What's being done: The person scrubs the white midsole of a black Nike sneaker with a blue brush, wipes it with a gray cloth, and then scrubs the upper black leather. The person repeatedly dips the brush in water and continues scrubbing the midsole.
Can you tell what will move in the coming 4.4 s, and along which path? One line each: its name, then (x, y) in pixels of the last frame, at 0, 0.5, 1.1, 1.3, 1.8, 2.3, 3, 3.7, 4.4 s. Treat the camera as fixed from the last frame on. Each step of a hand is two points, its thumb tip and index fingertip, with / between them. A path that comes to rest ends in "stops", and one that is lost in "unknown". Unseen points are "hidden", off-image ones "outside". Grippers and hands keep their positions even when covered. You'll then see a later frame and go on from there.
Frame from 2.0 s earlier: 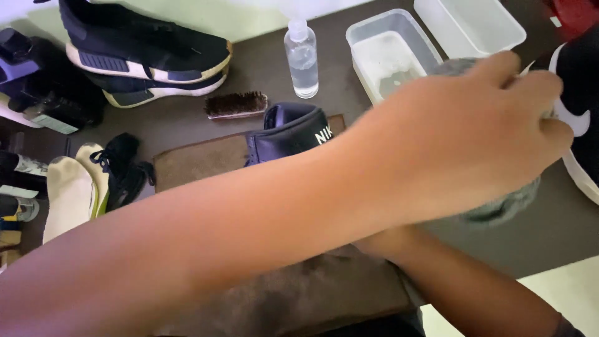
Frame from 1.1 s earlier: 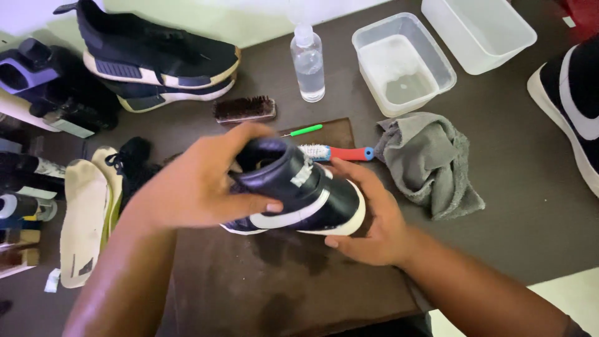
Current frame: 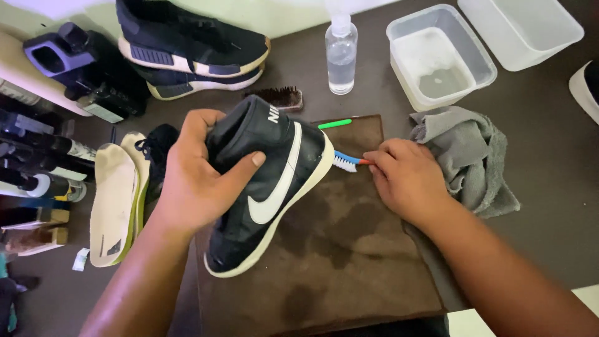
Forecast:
black Nike high-top sneaker: (267, 187) (274, 202) (278, 190) (278, 185) (287, 182) (216, 199) (278, 204) (271, 186) (280, 159)
blue and red scrub brush: (354, 162) (383, 153) (386, 218) (371, 238) (376, 228) (366, 210) (390, 186) (376, 210) (371, 211)
left hand: (253, 156)/(226, 129) (280, 165)/(289, 131) (275, 151)/(295, 118) (275, 143)/(289, 118) (289, 133)/(298, 116) (208, 145)/(225, 154) (267, 164)/(267, 142) (272, 140)/(262, 123) (290, 197)/(302, 137)
right hand: (374, 167)/(367, 157) (397, 169)/(392, 146) (385, 188)/(368, 170) (368, 216)/(352, 180) (374, 207)/(361, 171) (372, 189)/(375, 168) (403, 166)/(380, 168) (366, 197)/(377, 190) (366, 197)/(380, 196)

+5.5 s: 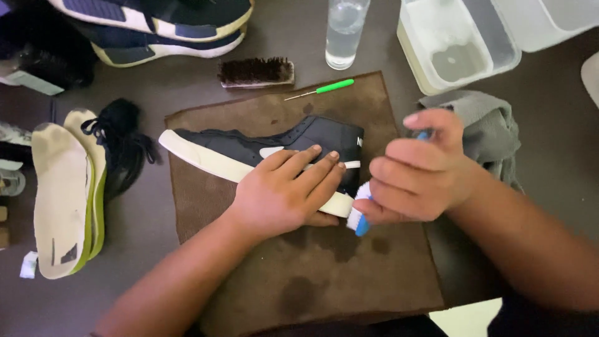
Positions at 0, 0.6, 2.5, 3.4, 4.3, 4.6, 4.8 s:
black Nike high-top sneaker: (276, 161) (272, 155) (255, 154) (264, 155) (262, 150) stops
blue and red scrub brush: (363, 211) (349, 194) (346, 205) (337, 221) (332, 232) (337, 218) (330, 236)
left hand: (348, 217)/(338, 169) (345, 220)/(335, 175) (337, 219)/(319, 186) (339, 212)/(331, 171) (320, 171)/(323, 172) (325, 187)/(325, 170) (321, 176)/(325, 173)
right hand: (358, 205)/(386, 186) (338, 124)/(355, 128) (329, 150)/(331, 163) (339, 195)/(353, 193) (333, 204)/(348, 198) (340, 190)/(364, 196) (337, 204)/(359, 203)

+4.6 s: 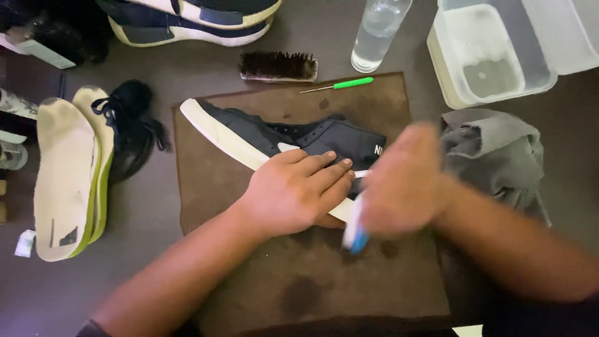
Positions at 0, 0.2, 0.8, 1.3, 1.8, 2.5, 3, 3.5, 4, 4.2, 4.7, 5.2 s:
black Nike high-top sneaker: (292, 152) (291, 150) (287, 152) (286, 147) (316, 160) stops
blue and red scrub brush: (357, 229) (345, 246) (344, 243) (436, 135) (411, 158) (413, 166) (412, 165) (429, 148) (430, 150) (428, 149) stops
clear flip-cap bottle: (379, 32) (379, 32) (379, 32) (379, 32) (379, 32) (379, 32) (393, 22) (418, 75) (421, 83) (418, 73) (414, 67) (405, 39)
left hand: (345, 195)/(345, 177) (341, 182)/(346, 180) (345, 189)/(342, 176) (358, 210)/(353, 164) (361, 216)/(363, 155) (392, 30)/outside (400, 45)/outside (390, 91)/(434, 46) (398, 78)/(447, 75) (393, 70)/(441, 67) (402, 73)/(452, 66) (409, 56)/(452, 47)
right hand: (364, 201)/(386, 209) (357, 215)/(378, 215) (339, 220)/(361, 220) (453, 94)/(415, 137) (425, 167)/(389, 166) (431, 172)/(404, 171) (427, 172)/(401, 168) (431, 168)/(417, 133) (431, 168)/(414, 135) (430, 169)/(416, 132) (431, 168)/(415, 138) (429, 171)/(414, 133)

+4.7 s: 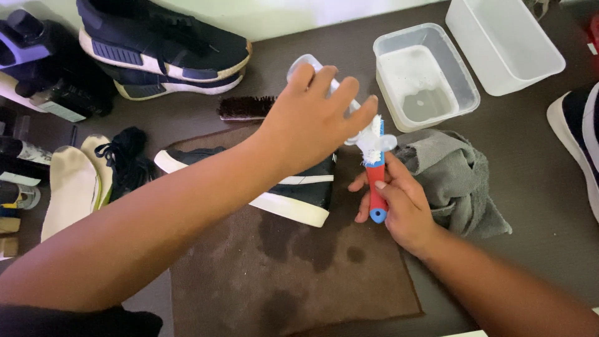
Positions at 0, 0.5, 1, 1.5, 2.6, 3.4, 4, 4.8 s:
black Nike high-top sneaker: (281, 187) (281, 187) (281, 187) (281, 187) (281, 187) (267, 176) stops
blue and red scrub brush: (375, 168) (373, 169) (373, 174) (370, 175) (367, 178) (441, 60) (421, 71) (412, 76)
clear flip-cap bottle: (339, 103) (329, 83) (337, 84) (313, 65) stops
left hand: (333, 108)/(365, 100) (337, 95)/(364, 86) (318, 100)/(330, 69) (325, 76)/(306, 55) (275, 150)/(267, 154) (288, 183)/(275, 137) (289, 181)/(275, 138) (283, 182)/(276, 142)
right hand: (377, 184)/(364, 159) (377, 186)/(363, 155) (378, 193)/(364, 159) (374, 191)/(362, 158) (372, 196)/(360, 165) (454, 81)/(450, 64) (430, 89)/(429, 79) (417, 87)/(423, 78)

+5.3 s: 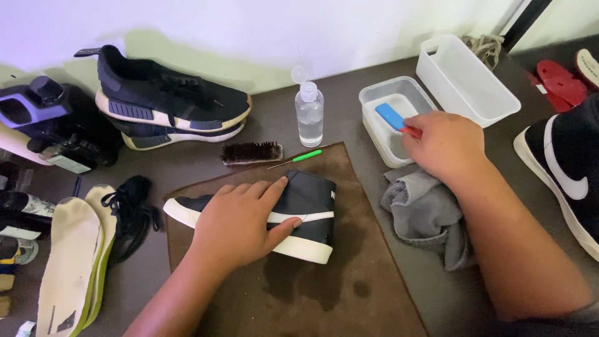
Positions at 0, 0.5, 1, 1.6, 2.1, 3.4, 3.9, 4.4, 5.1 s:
blue and red scrub brush: (397, 122) (396, 123) (404, 109) (415, 97) (426, 96) stops
right hand: (403, 132)/(407, 124) (403, 132)/(408, 125) (413, 123)/(414, 114) (417, 120)/(426, 98) (419, 121)/(437, 99) (418, 123)/(439, 98) (419, 123)/(440, 96) (419, 123)/(440, 94) (417, 121)/(434, 94)

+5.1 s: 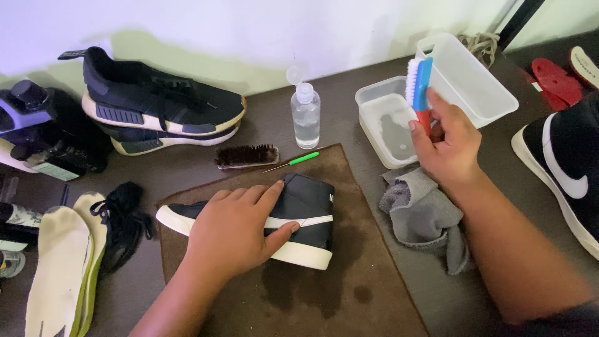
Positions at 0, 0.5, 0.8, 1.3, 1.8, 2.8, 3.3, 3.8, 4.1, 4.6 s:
right hand: (414, 121)/(431, 94) (416, 122)/(447, 98) (415, 122)/(451, 88) (417, 122)/(452, 86) (414, 123)/(433, 92) stops

